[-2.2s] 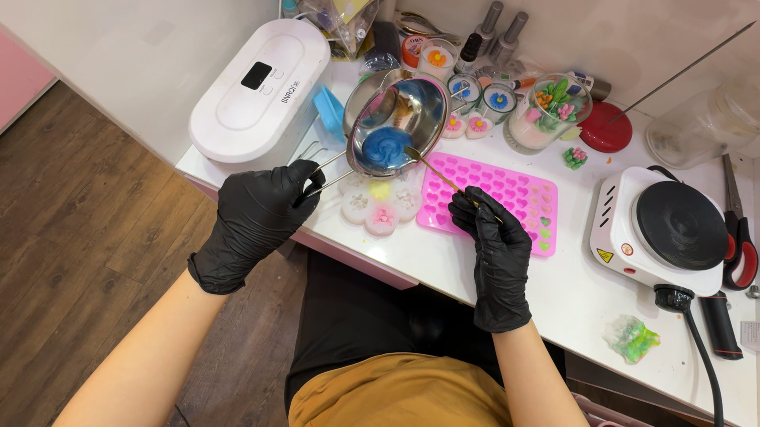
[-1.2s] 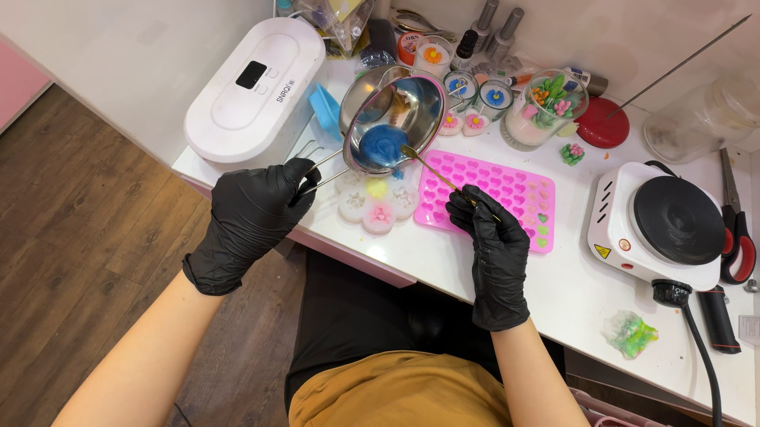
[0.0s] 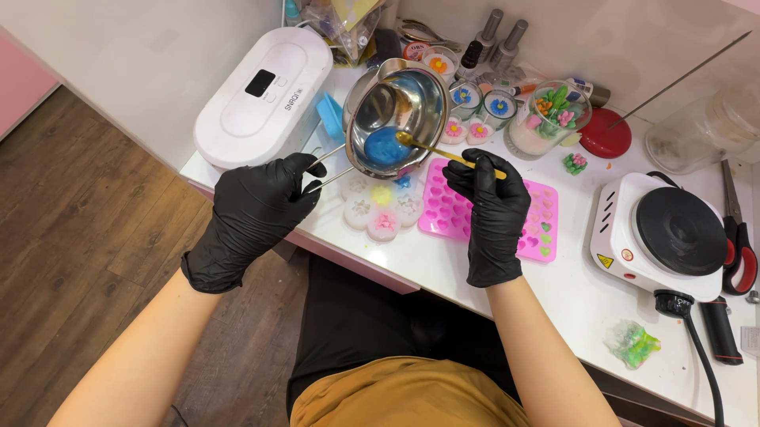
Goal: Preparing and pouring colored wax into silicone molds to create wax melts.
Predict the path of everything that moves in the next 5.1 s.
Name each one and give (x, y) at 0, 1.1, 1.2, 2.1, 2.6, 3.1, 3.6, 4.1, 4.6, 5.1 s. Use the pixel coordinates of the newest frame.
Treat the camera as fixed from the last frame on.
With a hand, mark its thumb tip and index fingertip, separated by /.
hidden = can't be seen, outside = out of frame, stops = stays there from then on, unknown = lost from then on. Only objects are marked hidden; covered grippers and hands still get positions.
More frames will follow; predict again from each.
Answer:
stainless steel melting pot: (397, 119) (385, 110) (386, 110) (386, 111) (383, 113) (382, 105) (383, 106) (382, 109) (388, 115) (377, 107)
long gold spoon: (451, 157) (459, 191) (458, 192) (447, 149) (449, 161) (466, 189) (463, 194) (465, 151) (447, 161) (463, 185)
right hand: (484, 162)/(472, 154) (502, 192)/(483, 189) (499, 194)/(485, 190) (482, 154)/(469, 146) (489, 163)/(472, 160) (508, 191)/(488, 188) (501, 199)/(489, 191) (504, 154)/(491, 147) (486, 162)/(468, 156) (507, 190)/(488, 184)

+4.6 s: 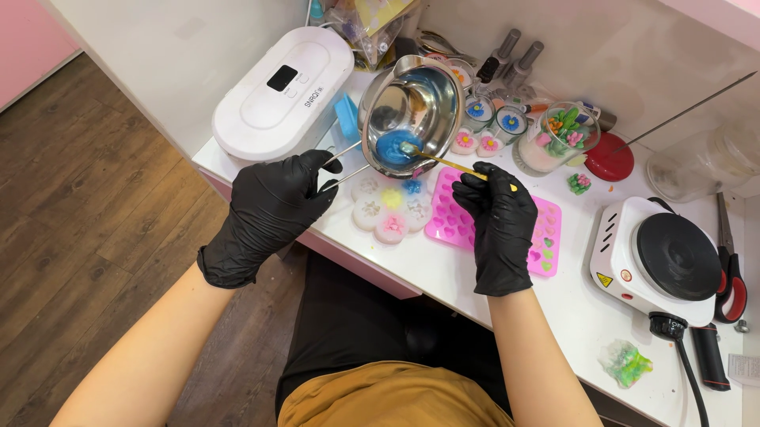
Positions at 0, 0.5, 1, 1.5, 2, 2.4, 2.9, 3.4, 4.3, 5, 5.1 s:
stainless steel melting pot: (411, 119) (401, 110) (403, 110) (402, 109) (397, 111) (372, 134) (365, 148) (364, 152) (372, 151) stops
long gold spoon: (461, 168) (474, 193) (475, 203) (473, 205) (482, 201) (479, 185) (438, 197) (443, 199) stops
left hand: (334, 190)/(333, 168) (327, 181)/(325, 156) (329, 185)/(328, 157) (328, 183)/(325, 155) (320, 189)/(318, 161) (297, 219)/(294, 191) (290, 226)/(283, 200) stops
right hand: (499, 172)/(481, 166) (517, 201)/(498, 194) (513, 209)/(498, 201) (507, 216)/(496, 205) (523, 211)/(504, 202) (541, 205)/(518, 193) (477, 208)/(459, 193) (484, 211)/(465, 197) stops

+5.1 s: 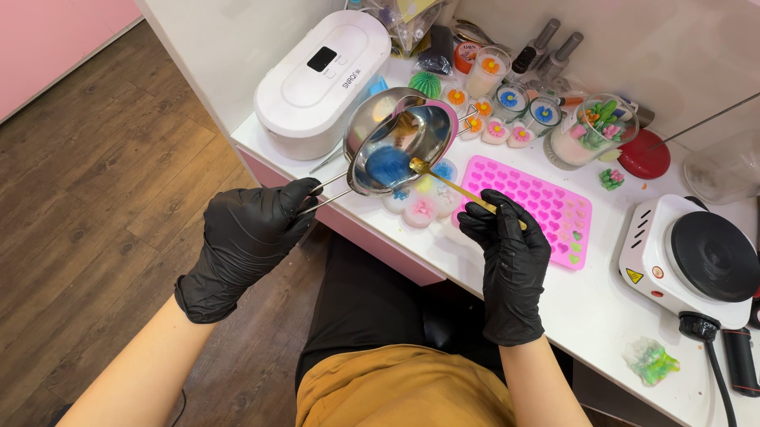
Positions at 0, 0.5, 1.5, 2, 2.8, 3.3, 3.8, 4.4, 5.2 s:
stainless steel melting pot: (400, 141) (404, 140) (407, 135) (406, 137) (403, 139) (398, 139) (387, 131) (390, 123) (389, 122)
long gold spoon: (468, 195) (469, 196) (472, 195) (473, 195) (456, 177) (442, 187) (454, 206) stops
left hand: (313, 208)/(312, 186) (313, 207)/(313, 185) (310, 204)/(314, 184) (310, 204)/(314, 183) (315, 208)/(316, 180) (313, 207)/(314, 180) (308, 201)/(304, 170) (311, 197)/(309, 168) (311, 196)/(310, 167)
right hand: (508, 209)/(490, 193) (510, 210)/(492, 195) (514, 210)/(495, 194) (514, 208)/(495, 193) (488, 186)/(475, 173) (479, 193)/(460, 186) (501, 214)/(479, 205) (499, 218)/(479, 211) (494, 220)/(477, 210)

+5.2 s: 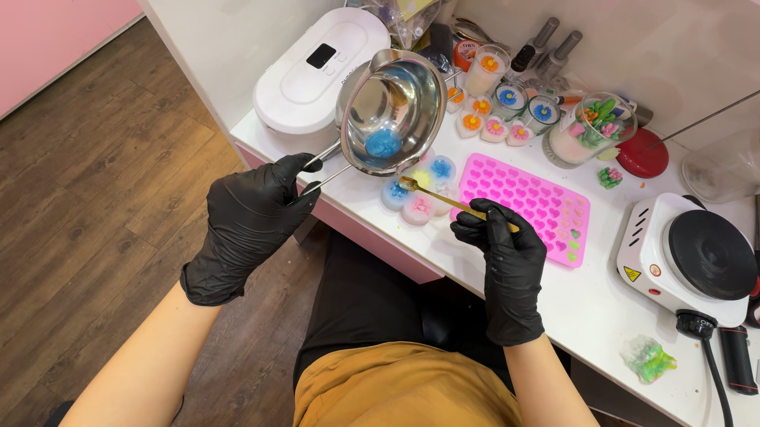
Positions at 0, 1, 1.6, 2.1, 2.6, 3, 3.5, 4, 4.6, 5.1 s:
stainless steel melting pot: (392, 114) (448, 138) (568, 213) (576, 221) (539, 180) (530, 179) (533, 184) (527, 184) (531, 182) (552, 189)
long gold spoon: (458, 204) (499, 214) (598, 272) (583, 279) (599, 285) (594, 287) (595, 290) (593, 289) (597, 288) (601, 259)
left hand: (314, 188)/(313, 158) (359, 218)/(362, 179) (465, 268)/(477, 233) (480, 276)/(491, 241) (461, 249)/(468, 213) (455, 249)/(462, 211) (456, 254)/(464, 217) (451, 254)/(462, 215) (455, 252)/(462, 213) (472, 254)/(481, 216)
right hand: (495, 212)/(478, 202) (554, 235)/(537, 218) (642, 297)/(635, 286) (631, 303)/(617, 289) (647, 309)/(637, 297) (639, 312)/(630, 302) (641, 315)/(631, 304) (635, 316)/(628, 305) (636, 317)/(627, 303) (647, 282)/(635, 268)

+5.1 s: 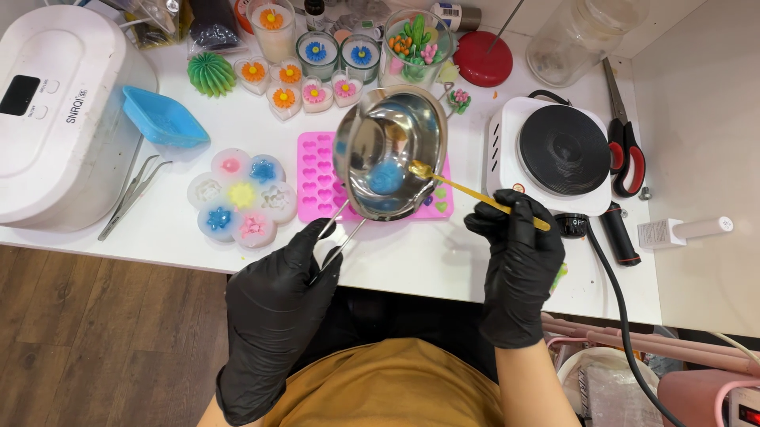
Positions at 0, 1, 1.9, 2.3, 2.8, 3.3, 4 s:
stainless steel melting pot: (391, 152) (377, 141) (372, 141) (373, 144) (390, 150) (395, 154) (356, 140)
long gold spoon: (480, 197) (492, 208) (491, 221) (492, 221) (462, 187) (452, 203) (490, 216)
left hand: (335, 257)/(325, 215) (331, 250)/(317, 210) (326, 253)/(313, 212) (328, 254)/(316, 213) (339, 257)/(326, 216) (340, 258)/(332, 217) (315, 252)/(298, 211)
right hand: (525, 206)/(512, 195) (538, 222)/(524, 210) (533, 233)/(525, 220) (534, 233)/(524, 220) (501, 197)/(489, 185) (498, 210)/(482, 200) (535, 228)/(523, 215)

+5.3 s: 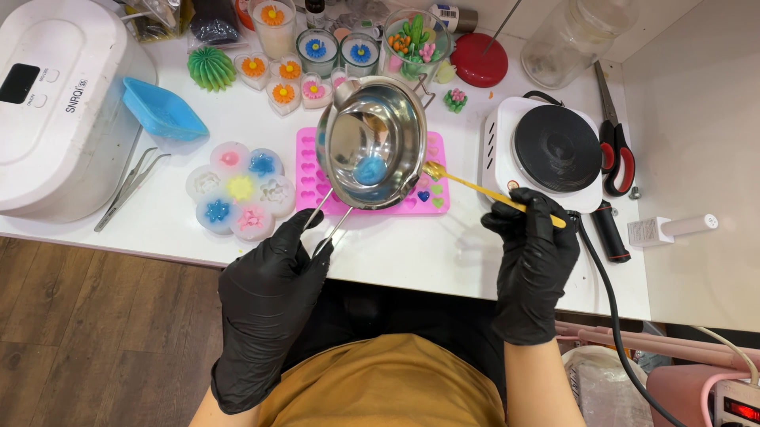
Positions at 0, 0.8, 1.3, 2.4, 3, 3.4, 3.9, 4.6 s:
stainless steel melting pot: (372, 142) (383, 148) (352, 136) (372, 143) (390, 148) (388, 147) (403, 149) (412, 150)
long gold spoon: (495, 196) (466, 200) (490, 214) (485, 196) (444, 192) (467, 185) (477, 185) (475, 189)
left hand: (324, 252)/(315, 209) (331, 254)/(322, 211) (309, 244)/(296, 204) (324, 248)/(312, 208) (332, 248)/(326, 209) (325, 244)/(320, 209) (326, 239)/(329, 204) (318, 236)/(336, 201)
right hand: (542, 204)/(530, 193) (514, 209)/(497, 198) (530, 224)/(520, 211) (527, 206)/(517, 194) (483, 196)/(469, 186) (503, 197)/(491, 184) (512, 200)/(502, 185) (511, 209)/(506, 195)

